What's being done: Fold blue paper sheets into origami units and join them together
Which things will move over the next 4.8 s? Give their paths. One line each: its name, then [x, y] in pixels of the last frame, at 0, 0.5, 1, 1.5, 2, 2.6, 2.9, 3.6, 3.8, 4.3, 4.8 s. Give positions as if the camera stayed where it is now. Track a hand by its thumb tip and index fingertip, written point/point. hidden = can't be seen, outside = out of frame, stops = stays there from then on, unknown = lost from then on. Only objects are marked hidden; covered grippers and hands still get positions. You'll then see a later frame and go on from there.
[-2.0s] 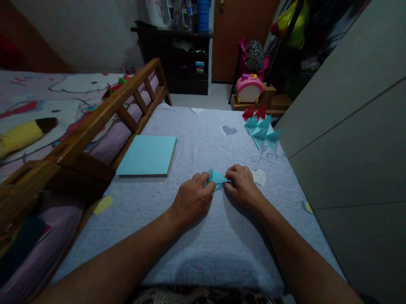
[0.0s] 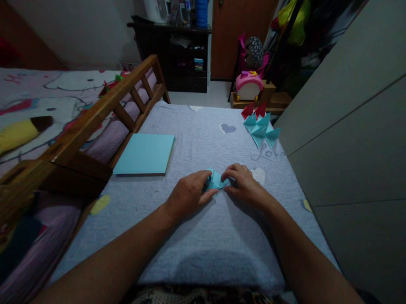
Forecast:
left hand: [215, 189]/[213, 180] [208, 184]/[211, 180] [206, 186]/[215, 175] [212, 186]/[216, 180] [212, 188]/[212, 187] [210, 184]/[211, 186] stops

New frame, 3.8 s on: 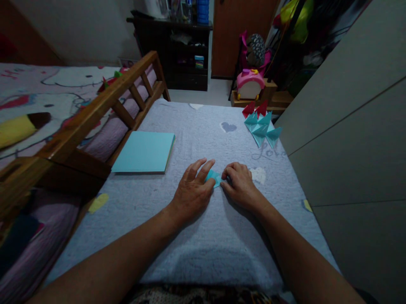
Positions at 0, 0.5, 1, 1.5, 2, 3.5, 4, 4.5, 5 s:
folded blue origami paper: [214, 178] [215, 178] [215, 179] [214, 177] [212, 178] [210, 180] [212, 182] [211, 184] [211, 186]
left hand: [210, 184]/[212, 186] [210, 184]/[211, 187] [211, 184]/[211, 186] [211, 184]/[213, 185] [204, 186]/[219, 172] [198, 188]/[197, 185] [201, 191]/[197, 186] [199, 174]/[201, 165] [210, 196]/[213, 181]
right hand: [223, 182]/[222, 180] [224, 180]/[222, 179] [227, 180]/[222, 179] [218, 182]/[218, 184] [217, 183]/[216, 182] [225, 179]/[220, 169] [222, 172]/[223, 184] [216, 174]/[221, 188] [213, 177]/[217, 187]

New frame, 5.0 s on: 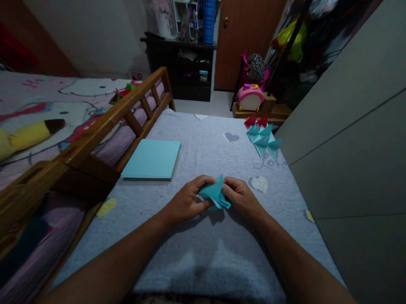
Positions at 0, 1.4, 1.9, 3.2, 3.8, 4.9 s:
folded blue origami paper: [215, 193] [216, 202] [216, 202] [215, 209] [212, 215] [213, 215]
left hand: [214, 204]/[217, 189] [212, 204]/[216, 207] [213, 204]/[220, 204] [213, 183]/[208, 183] [215, 185]/[211, 188] [214, 184]/[211, 184]

